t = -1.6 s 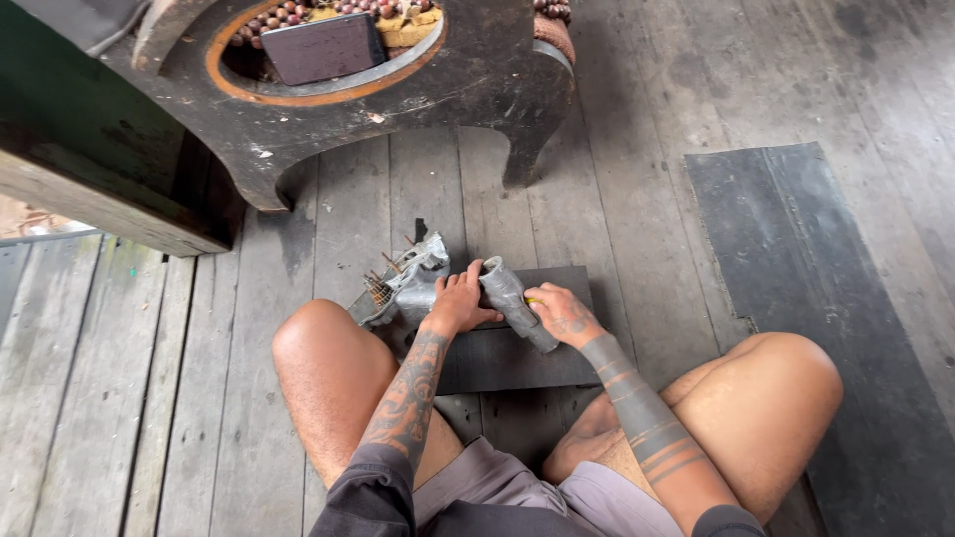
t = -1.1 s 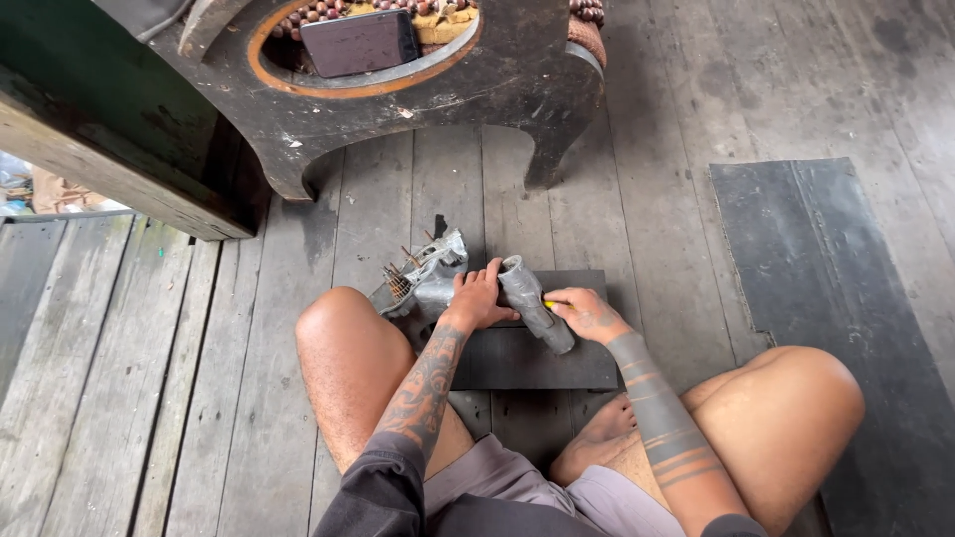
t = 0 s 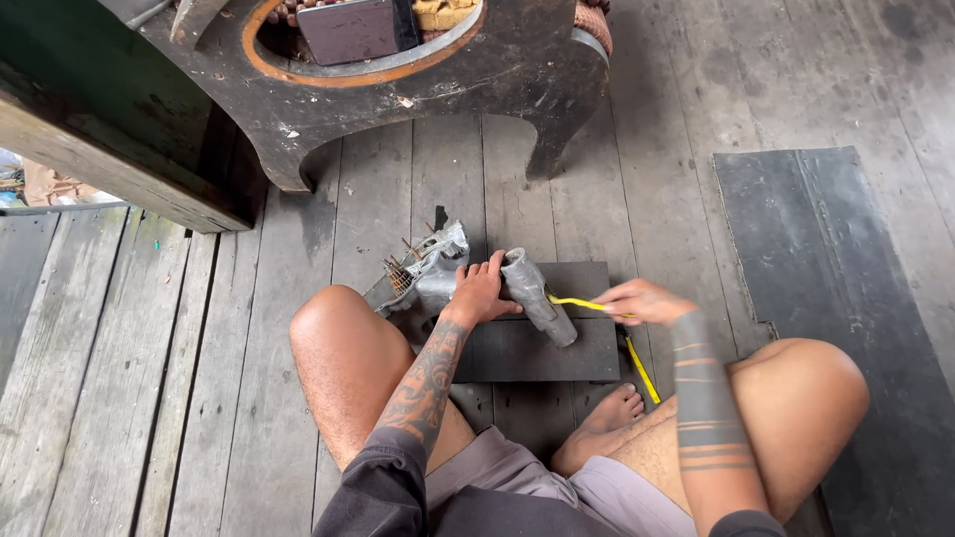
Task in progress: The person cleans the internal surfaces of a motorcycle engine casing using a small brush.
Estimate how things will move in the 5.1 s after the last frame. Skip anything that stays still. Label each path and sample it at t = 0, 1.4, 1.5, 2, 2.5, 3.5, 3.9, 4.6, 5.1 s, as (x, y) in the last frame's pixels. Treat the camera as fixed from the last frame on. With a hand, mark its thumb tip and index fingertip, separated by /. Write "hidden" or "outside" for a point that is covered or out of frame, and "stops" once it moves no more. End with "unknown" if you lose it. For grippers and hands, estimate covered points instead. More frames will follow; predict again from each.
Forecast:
yellow-handled small brush: (585, 304) (611, 296) (583, 292) (573, 296) (579, 291) (553, 292) (549, 296) stops
right hand: (607, 310)/(595, 305) (636, 298)/(622, 292) (605, 297)/(593, 288) (581, 301)/(569, 294) (595, 295)/(583, 288) (562, 297)/(560, 294) (553, 299)/(548, 296) (563, 298)/(555, 293) (555, 296)/(547, 296)

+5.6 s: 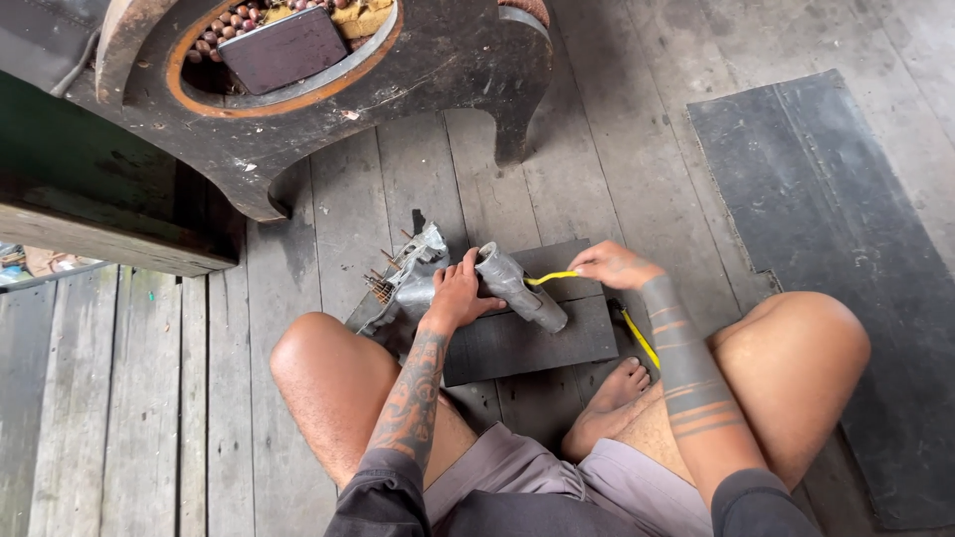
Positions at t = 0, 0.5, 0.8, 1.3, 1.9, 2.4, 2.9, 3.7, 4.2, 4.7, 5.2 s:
yellow-handled small brush: (564, 274) (555, 286) (599, 285) (576, 269) (554, 280) (555, 277) (555, 275) (566, 280) (582, 275) (560, 272) (543, 285)
right hand: (578, 268)/(571, 269) (562, 283)/(558, 282) (616, 278)/(613, 278) (598, 266)/(591, 265) (565, 281)/(561, 278) (572, 278)/(568, 271) (573, 275)/(568, 269) (582, 280)/(578, 277) (606, 268)/(602, 271) (576, 272)/(569, 271) (552, 284)/(545, 285)

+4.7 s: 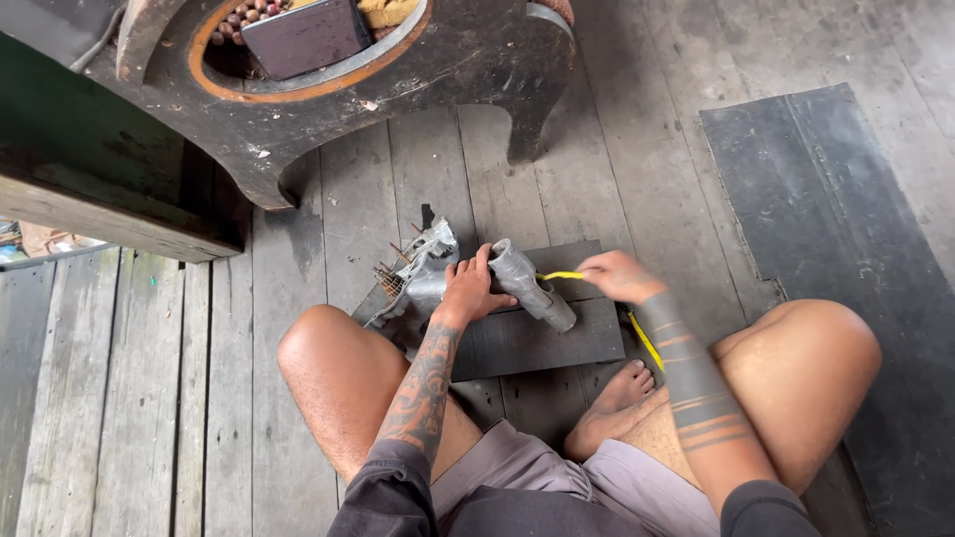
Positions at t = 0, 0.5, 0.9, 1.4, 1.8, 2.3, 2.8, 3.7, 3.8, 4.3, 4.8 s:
yellow-handled small brush: (570, 274) (552, 287) (564, 289) (578, 285) (557, 291) (562, 288) (567, 281) (607, 290) (668, 289) (665, 313) (665, 313)
gray metal engine casing: (467, 279) (466, 280) (466, 284) (463, 283) (464, 282) (466, 285) (468, 286) (473, 277) (493, 269) (537, 286) (512, 276)
left hand: (513, 304)/(486, 246) (513, 305)/(486, 248) (512, 309)/(485, 252) (511, 308)/(483, 251) (511, 306)/(483, 249) (512, 304)/(481, 250) (513, 305)/(482, 251) (518, 304)/(490, 249) (536, 301)/(512, 244) (536, 264)/(522, 244) (505, 250)/(506, 258)
right hand: (586, 275)/(578, 275) (561, 286)/(554, 287) (577, 287)/(571, 287) (592, 283)/(587, 292) (566, 291)/(561, 293) (576, 288)/(567, 291) (582, 282)/(578, 277) (626, 297)/(617, 287) (686, 301)/(679, 291) (646, 313)/(632, 295) (589, 301)/(559, 298)

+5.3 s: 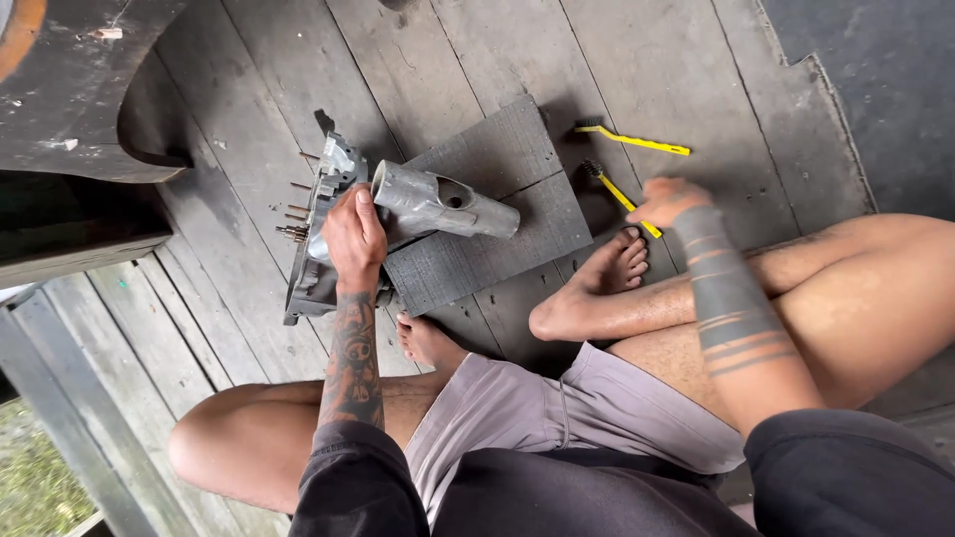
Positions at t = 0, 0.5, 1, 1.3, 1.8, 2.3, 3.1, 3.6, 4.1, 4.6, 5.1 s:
yellow-handled small brush: (624, 200) (635, 158) (486, 190) (503, 174) (503, 175) (495, 185) (495, 177) (496, 177) (487, 182) (497, 173) (477, 189)
left hand: (359, 193)/(379, 192) (370, 192)/(381, 200) (411, 204)/(383, 197) (413, 210)/(382, 197) (411, 210)/(384, 201) (416, 213)/(385, 199) (417, 214)/(385, 199) (416, 213)/(385, 200) (415, 211)/(385, 203) (410, 205)/(382, 199) (415, 212)/(386, 203)
right hand: (633, 219)/(649, 207) (657, 184)/(666, 196) (494, 189)/(501, 190) (518, 172)/(536, 178) (529, 168)/(527, 167) (512, 178)/(508, 181) (511, 169)/(508, 167) (514, 164)/(509, 165) (500, 175)/(498, 176) (523, 164)/(518, 161) (488, 183)/(486, 186)

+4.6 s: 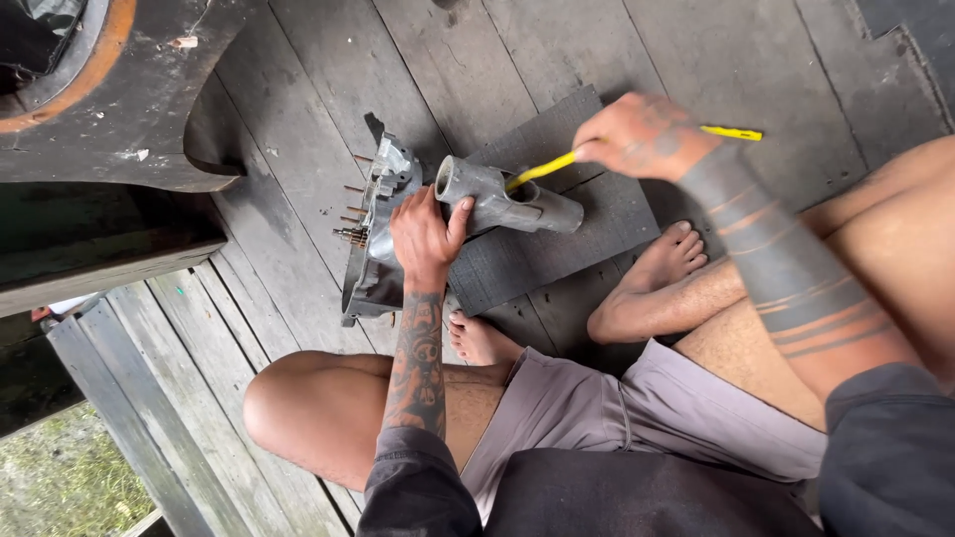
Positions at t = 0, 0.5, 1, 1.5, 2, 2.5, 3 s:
yellow-handled small brush: (558, 163) (537, 180) (531, 176) (561, 157) (539, 177) (569, 152) (527, 179)
right hand: (588, 152)/(582, 150) (550, 173)/(547, 176) (546, 174)/(548, 173) (576, 156)/(583, 149) (539, 182)/(540, 172) (593, 139)/(589, 137) (537, 179)/(527, 182)

